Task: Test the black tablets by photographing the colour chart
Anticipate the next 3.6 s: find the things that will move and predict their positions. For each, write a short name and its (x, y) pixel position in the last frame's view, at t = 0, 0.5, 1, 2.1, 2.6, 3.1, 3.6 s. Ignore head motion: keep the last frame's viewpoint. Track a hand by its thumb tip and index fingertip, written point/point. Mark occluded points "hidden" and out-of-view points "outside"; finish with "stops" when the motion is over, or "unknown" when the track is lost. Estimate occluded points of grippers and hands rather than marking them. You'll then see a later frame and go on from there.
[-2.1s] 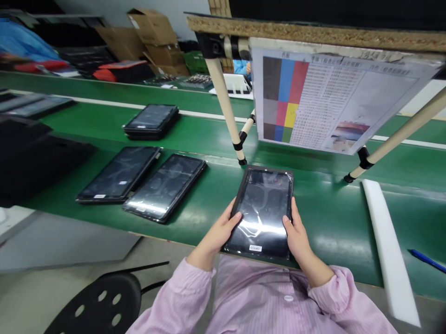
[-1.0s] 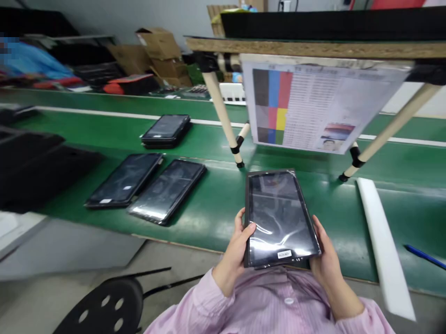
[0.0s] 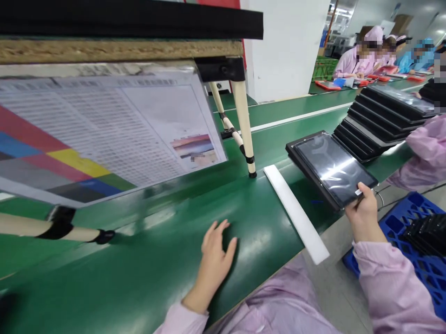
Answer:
black tablet in plastic film: hidden hidden hidden (235, 240) (142, 315) (173, 281) hidden
black tablet in plastic film: hidden hidden hidden hidden (248, 238) (221, 242) (214, 256)
left hand: (234, 238)/(230, 224) (220, 242)/(222, 237) (271, 242)/(269, 225) (209, 248)/(202, 259) outside/(103, 315) (175, 277)/(182, 268) (174, 275)/(184, 266)

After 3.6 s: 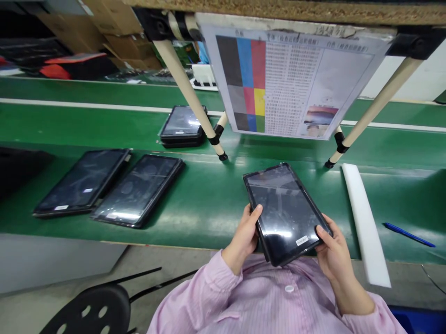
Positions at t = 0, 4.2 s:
black tablet in plastic film: (184, 122) (270, 153)
left hand: (263, 205)/(259, 204) (203, 139)/(200, 138)
right hand: (316, 223)/(318, 213) (303, 165)/(302, 165)

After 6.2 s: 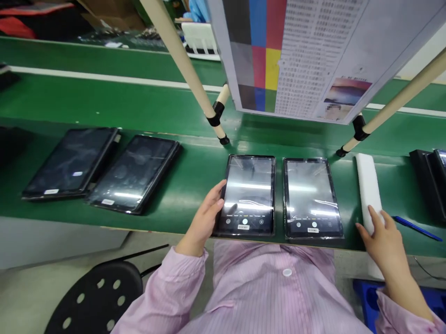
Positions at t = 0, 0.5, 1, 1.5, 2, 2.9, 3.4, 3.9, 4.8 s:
white foam strip: (371, 209) (343, 196) (323, 188) (322, 189) (318, 190) (320, 185) (393, 218) (338, 198) (335, 207)
left hand: (223, 197)/(226, 182) (217, 217)/(222, 208) (239, 238)/(244, 224) (252, 243)/(257, 227) (304, 244)/(311, 229) (262, 229)/(272, 225) (276, 221)/(287, 216) (262, 229)/(271, 224) (243, 239)/(252, 230)
right hand: (360, 219)/(371, 205) (357, 205)/(343, 190) (335, 193)/(330, 185) (334, 194)/(328, 185) (332, 195)/(322, 185) (340, 198)/(326, 189) (407, 236)/(390, 221) (371, 220)/(360, 200) (348, 216)/(338, 207)

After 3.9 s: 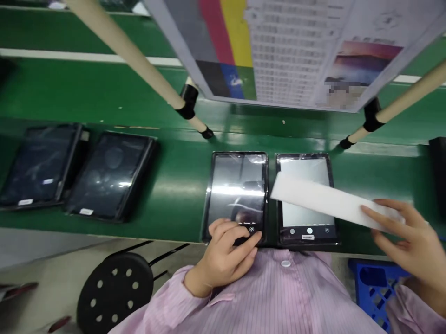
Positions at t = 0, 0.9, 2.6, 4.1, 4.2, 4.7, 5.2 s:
black tablet in plastic film: (237, 196) (237, 196) (237, 196) (278, 155) (282, 154) (286, 150) (254, 173)
white foam strip: (338, 203) (336, 212) (374, 209) (396, 243) stops
left hand: (250, 242)/(260, 236) (231, 249)/(241, 240) (244, 247)/(244, 228) (168, 295)/(156, 210) (240, 284)/(150, 213) (263, 242)/(117, 245) (165, 244)/(160, 200)
right hand: (375, 226)/(363, 208) (348, 221)/(338, 209) (371, 228)/(381, 215) (350, 221)/(287, 179) (361, 205)/(296, 172) (356, 210)/(295, 158) (352, 238)/(287, 173)

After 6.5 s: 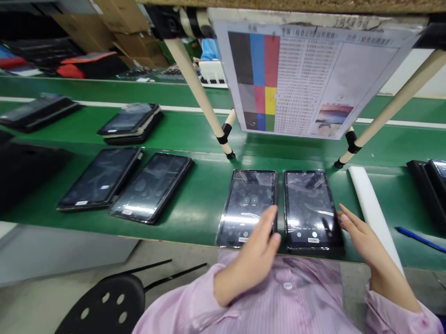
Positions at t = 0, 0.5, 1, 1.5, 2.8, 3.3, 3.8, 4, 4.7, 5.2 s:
black tablet in plastic film: (311, 209) (319, 208) (319, 206) (320, 187) (287, 170) (297, 202) (316, 214) stops
left hand: (274, 230)/(273, 206) (304, 232)/(298, 205) (295, 213)/(288, 196) (286, 232)/(264, 189) (214, 225)/(217, 194) (248, 215)/(245, 191) (296, 222)/(292, 204) (278, 224)/(274, 200) (246, 214)/(252, 205) (256, 216)/(262, 205)
right hand: (340, 214)/(338, 205) (341, 201)/(338, 193) (347, 194)/(337, 191) (354, 215)/(345, 188) (343, 193)/(303, 178) (367, 204)/(368, 152) (353, 189)/(341, 179) (336, 200)/(327, 188) (342, 221)/(328, 215) (350, 219)/(338, 207)

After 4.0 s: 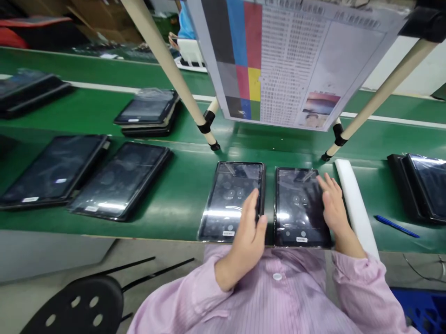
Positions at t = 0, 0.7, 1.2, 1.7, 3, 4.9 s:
black tablet in plastic film: (233, 201) (233, 201) (233, 201) (233, 201) (234, 201) (246, 214)
black tablet in plastic film: (301, 207) (301, 207) (301, 207) (303, 207) (290, 206) (290, 206)
black tablet in plastic film: (147, 107) (147, 107) (147, 107) (147, 107) (147, 107) (252, 127)
left hand: (263, 216)/(260, 192) (230, 207)/(237, 198) (242, 209)/(248, 198) (291, 215)/(284, 194) (226, 197)/(226, 181) (218, 134)/(219, 137)
right hand: (321, 192)/(314, 180) (326, 212)/(314, 206) (333, 209)/(323, 198) (333, 195)/(323, 184) (254, 202)/(265, 187) (293, 129)/(287, 136)

